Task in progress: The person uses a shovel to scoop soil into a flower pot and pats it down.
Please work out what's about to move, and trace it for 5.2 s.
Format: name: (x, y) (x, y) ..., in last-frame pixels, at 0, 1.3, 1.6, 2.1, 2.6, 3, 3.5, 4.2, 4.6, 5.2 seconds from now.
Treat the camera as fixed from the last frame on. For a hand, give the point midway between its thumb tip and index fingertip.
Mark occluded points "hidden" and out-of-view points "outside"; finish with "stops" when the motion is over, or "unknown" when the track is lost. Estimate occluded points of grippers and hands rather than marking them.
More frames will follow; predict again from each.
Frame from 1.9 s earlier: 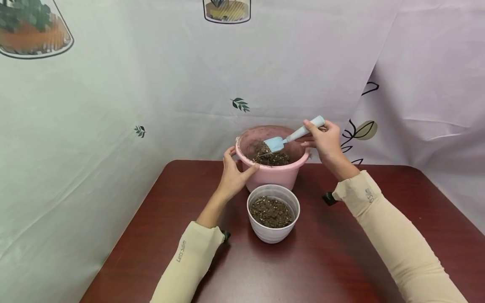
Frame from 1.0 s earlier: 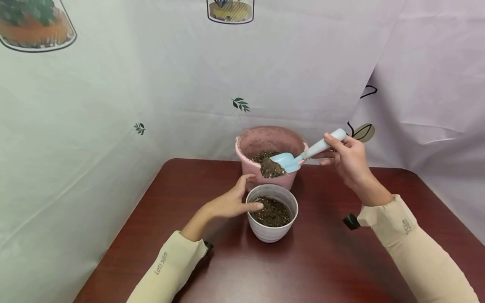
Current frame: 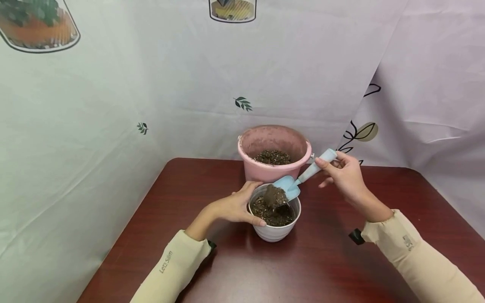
light blue hand shovel: (299, 181) (303, 178) (302, 173) (306, 140) (290, 138) (285, 137) (281, 145) (282, 150) stops
left hand: (263, 204) (262, 203) (255, 192) (246, 156) stops
right hand: (316, 160) (319, 161) (323, 154) (334, 125) (304, 124) (293, 126) (289, 133) (286, 140) (284, 140) (286, 136)

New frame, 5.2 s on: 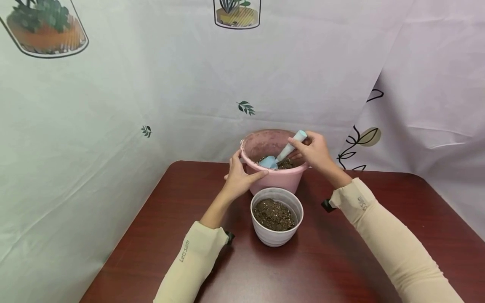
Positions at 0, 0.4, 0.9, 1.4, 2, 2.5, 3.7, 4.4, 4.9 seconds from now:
light blue hand shovel: (281, 155) (288, 152) (290, 151) (300, 147) (305, 172) (303, 179) (309, 160) (285, 139) (269, 146)
left hand: (249, 159) (250, 160) (250, 159) (248, 158) (252, 201) (258, 205) (251, 193) (245, 159) (247, 159)
right hand: (288, 140) (301, 136) (305, 135) (320, 131) (328, 151) (320, 161) (336, 140) (303, 124) (276, 133)

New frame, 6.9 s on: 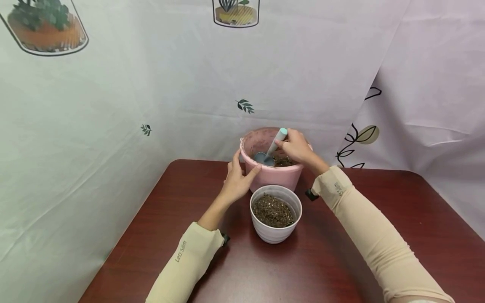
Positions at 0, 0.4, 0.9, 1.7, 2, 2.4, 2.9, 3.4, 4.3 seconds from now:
light blue hand shovel: (271, 149) (272, 149) (278, 150) (288, 143) (292, 143) (298, 141) (303, 151) (301, 178) (296, 182)
left hand: (246, 156) (246, 156) (247, 156) (246, 156) (246, 158) (246, 163) (260, 188) (264, 206) (263, 206)
right hand: (274, 141) (275, 139) (279, 137) (297, 127) (305, 128) (312, 125) (322, 133) (319, 157) (310, 164)

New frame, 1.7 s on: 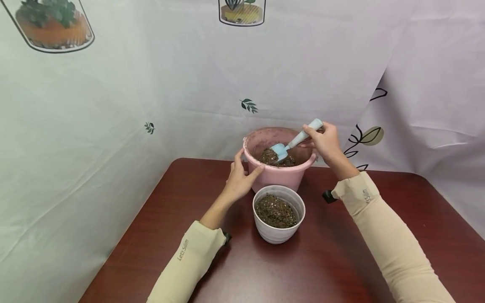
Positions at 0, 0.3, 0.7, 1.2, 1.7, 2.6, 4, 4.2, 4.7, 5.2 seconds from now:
light blue hand shovel: (293, 143) (297, 143) (303, 141) (308, 151) (306, 179) (300, 183) (303, 179) (304, 177) (308, 138) (281, 137)
left hand: (250, 156) (249, 157) (249, 163) (264, 188) (267, 206) (267, 206) (264, 200) (257, 183) (252, 154) (256, 156)
right hand: (302, 127) (309, 128) (317, 126) (328, 134) (324, 157) (315, 165) (319, 162) (322, 155) (335, 119) (294, 120)

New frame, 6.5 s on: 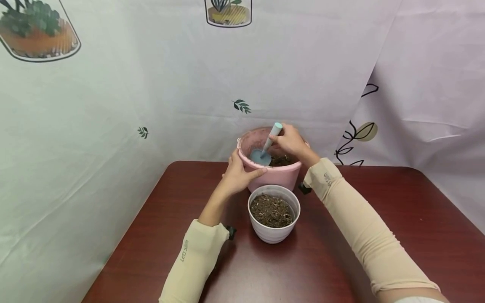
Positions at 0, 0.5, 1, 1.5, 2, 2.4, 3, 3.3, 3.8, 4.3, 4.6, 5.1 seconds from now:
light blue hand shovel: (266, 146) (269, 148) (268, 149) (272, 148) (285, 144) (290, 142) (297, 141) (302, 144) (300, 169) (300, 177) (304, 179) (310, 184)
left hand: (248, 157) (249, 157) (248, 157) (248, 157) (248, 157) (247, 157) (239, 156) (241, 177) (254, 200) (256, 202) (258, 203) unknown
right hand: (268, 135) (270, 136) (268, 135) (274, 132) (294, 127) (303, 125) (313, 124) (318, 127) (318, 150) (315, 160) (319, 162) (321, 166)

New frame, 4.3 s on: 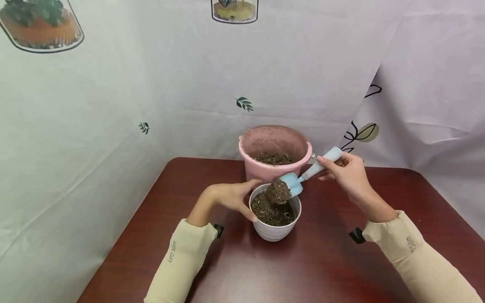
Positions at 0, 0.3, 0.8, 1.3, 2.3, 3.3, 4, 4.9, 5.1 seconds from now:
light blue hand shovel: (303, 177) (307, 178) (313, 184) (302, 182) (288, 137) (267, 148) (270, 150) (273, 148) (274, 147)
right hand: (319, 160) (322, 161) (325, 166) (318, 169) (302, 125) (268, 140) (271, 143) (271, 138) (276, 135)

